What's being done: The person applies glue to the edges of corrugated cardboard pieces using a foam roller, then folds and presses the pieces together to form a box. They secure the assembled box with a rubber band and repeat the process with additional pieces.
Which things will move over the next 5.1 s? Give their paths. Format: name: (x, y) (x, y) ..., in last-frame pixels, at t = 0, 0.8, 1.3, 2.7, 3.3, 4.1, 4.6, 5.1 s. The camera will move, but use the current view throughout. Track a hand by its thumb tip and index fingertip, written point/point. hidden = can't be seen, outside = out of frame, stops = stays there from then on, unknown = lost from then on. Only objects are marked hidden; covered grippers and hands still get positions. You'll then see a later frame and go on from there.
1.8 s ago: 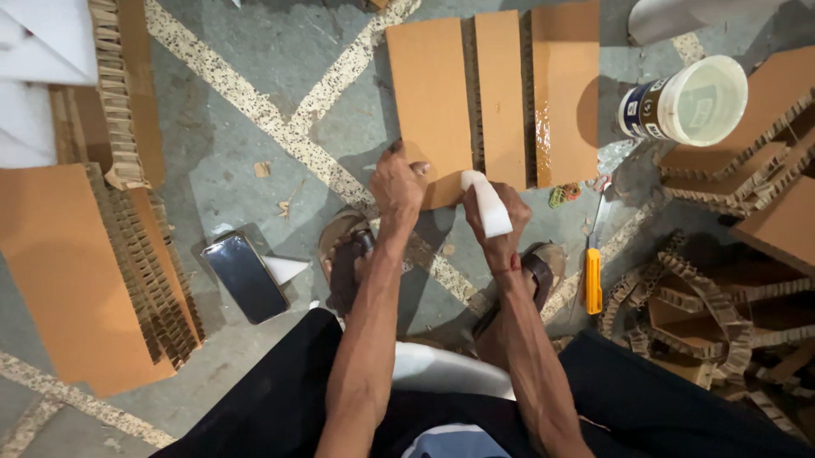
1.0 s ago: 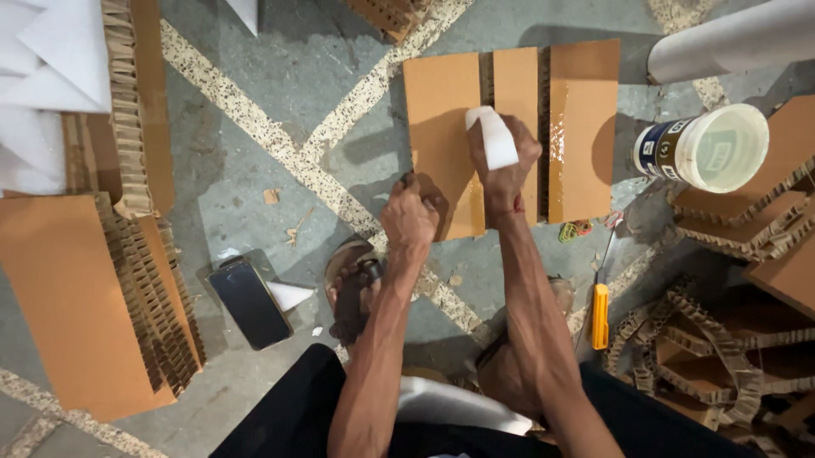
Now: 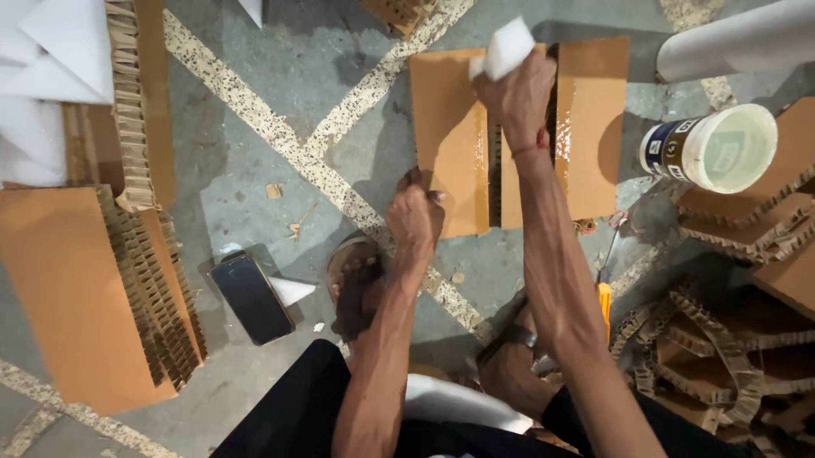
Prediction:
three-panel honeycomb cardboard piece: (517, 140) (519, 145) (518, 144) (529, 126) (538, 124) (536, 122) (541, 130) (539, 130)
white foam glue applicator: (503, 50) (550, 113) (517, 44) (552, 157) (519, 186) (536, 215) (545, 225) (541, 225)
left hand: (430, 189)/(421, 182) (434, 196)/(428, 186) (431, 186)/(423, 177) (434, 156)/(430, 149) (448, 160)/(436, 151) (451, 160)/(434, 152) (453, 170)/(436, 156) (452, 168)/(438, 156)
right hand: (479, 60)/(514, 55) (514, 117)/(527, 118) (491, 61)/(510, 49) (525, 149)/(534, 143) (503, 191)/(516, 195) (516, 218)/(529, 210) (521, 226)/(536, 205) (515, 228)/(532, 208)

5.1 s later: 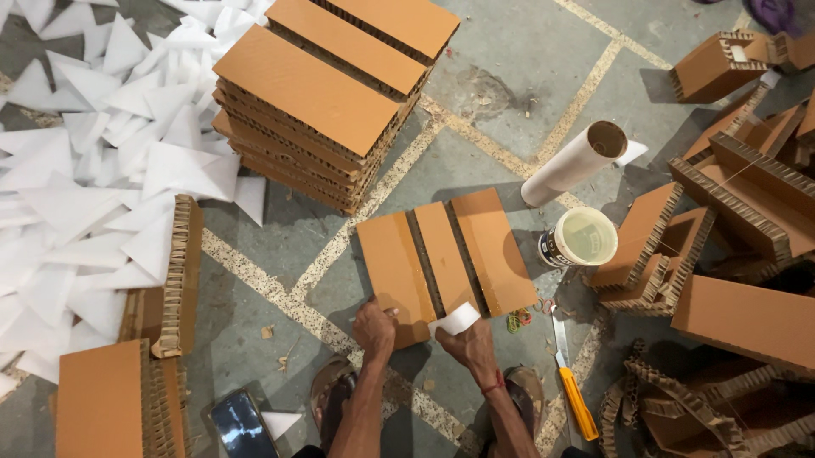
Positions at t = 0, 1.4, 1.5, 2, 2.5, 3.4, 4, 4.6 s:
white foam glue applicator: (456, 319) (442, 332) (438, 334) (420, 288) (395, 217) (435, 315) (432, 285) (432, 285)
left hand: (395, 308)/(382, 302) (393, 317)/(382, 312) (393, 319)/(380, 313) (392, 326)/(383, 320) (383, 314)/(384, 313) (393, 323)/(384, 321) stops
right hand: (438, 326)/(445, 309) (429, 335)/(438, 331) (428, 334)/(433, 328) (412, 289)/(421, 285) (390, 222)/(394, 224) (429, 333)/(440, 328) (421, 301)/(432, 294) (418, 298)/(429, 296)

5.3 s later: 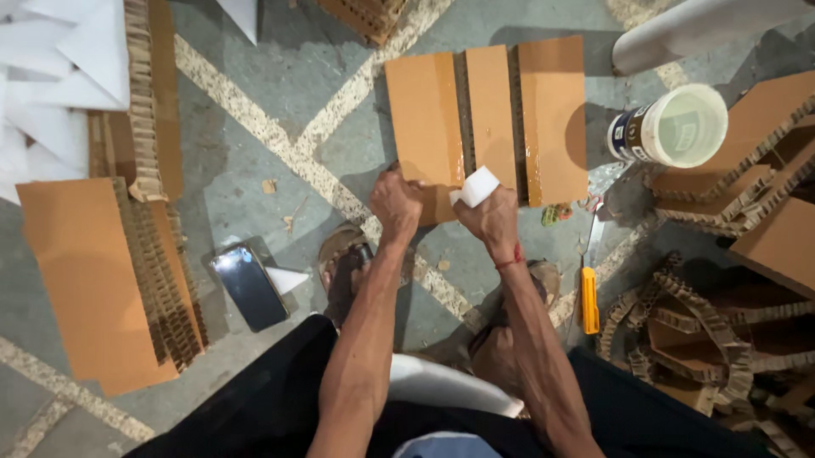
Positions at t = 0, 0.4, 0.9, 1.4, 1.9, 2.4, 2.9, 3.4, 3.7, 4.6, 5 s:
white foam glue applicator: (475, 188) (574, 196) (684, 207) (683, 194) (669, 193) stops
left hand: (415, 176)/(407, 172) (415, 176)/(403, 170) (428, 177)/(413, 169) (428, 177)/(416, 166) (425, 176)/(415, 165) (423, 173)/(414, 162) (421, 178)/(407, 162) (462, 171)/(440, 125) (472, 176)/(453, 124) stops
right hand: (453, 197)/(462, 192) (539, 204)/(537, 198) (705, 200)/(684, 186) (682, 197)/(652, 183) (569, 151)/(592, 149) (539, 149)/(563, 127) (527, 152)/(551, 135) (510, 176)/(535, 163) (505, 175)/(530, 166) (498, 175)/(522, 164) (502, 176)/(527, 158)

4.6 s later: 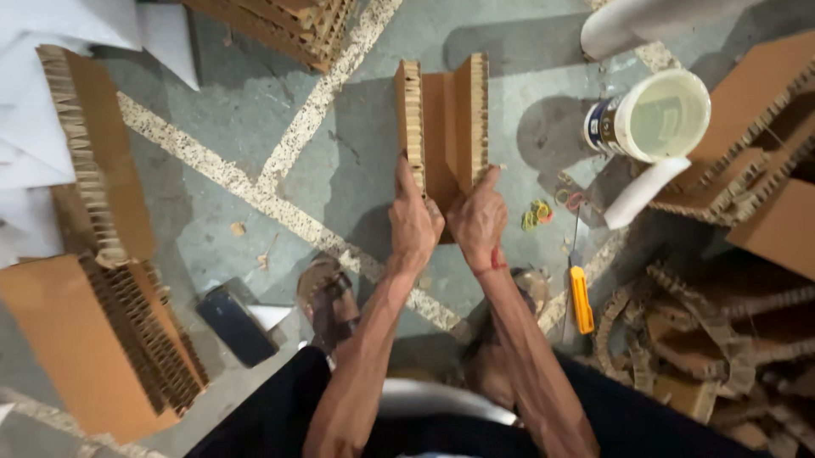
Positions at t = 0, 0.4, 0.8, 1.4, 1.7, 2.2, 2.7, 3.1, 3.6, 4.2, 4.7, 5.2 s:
three-panel honeycomb cardboard piece: (442, 153) (444, 166) (446, 163) (444, 158) (440, 156) (442, 162) (446, 159) (448, 163) (450, 167) (448, 167) (450, 158) (452, 149)
left hand: (429, 203)/(402, 159) (429, 199)/(402, 154) (432, 199)/(403, 150) (473, 203)/(408, 146) (483, 198)/(408, 141) (494, 197)/(412, 143) (474, 192)/(414, 138) (459, 202)/(416, 147) (479, 183)/(395, 132) (493, 114)/(402, 82) (491, 110)/(405, 74) (488, 105)/(403, 71)
right hand: (462, 196)/(485, 182) (465, 197)/(488, 178) (470, 137)/(513, 79) (467, 133)/(503, 74) (450, 99)/(505, 46) (450, 29)/outside (468, 61)/(516, 16) (468, 133)/(506, 94) (474, 135)/(505, 97) (467, 135)/(491, 102) (470, 150)/(486, 146) (472, 214)/(484, 215)

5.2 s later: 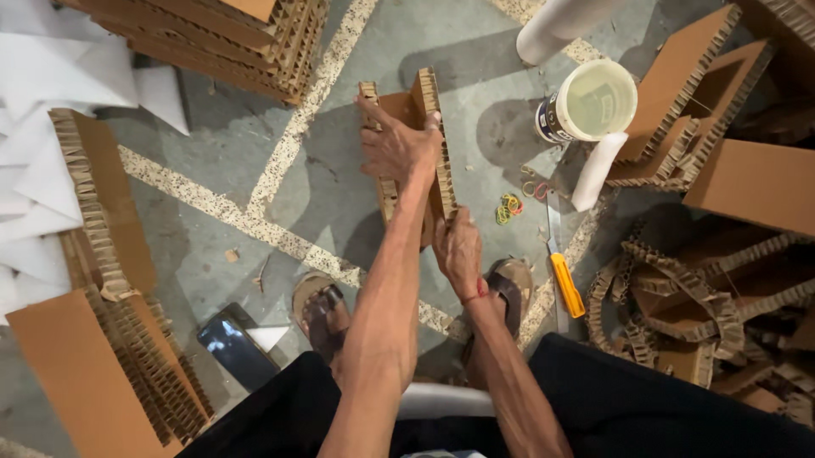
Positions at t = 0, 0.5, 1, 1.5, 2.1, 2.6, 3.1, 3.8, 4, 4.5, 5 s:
left hand: (435, 120)/(354, 102) (435, 119)/(356, 99) (435, 118)/(355, 98) (436, 109)/(354, 90) (442, 119)/(360, 101) (394, 141)/(362, 113) (392, 134)/(361, 108) stops
right hand: (440, 220)/(451, 219) (444, 241)/(455, 242) (446, 247)/(454, 256) (429, 205)/(457, 161) (425, 189)/(459, 145) (429, 185)/(454, 145) (426, 182)/(453, 142) stops

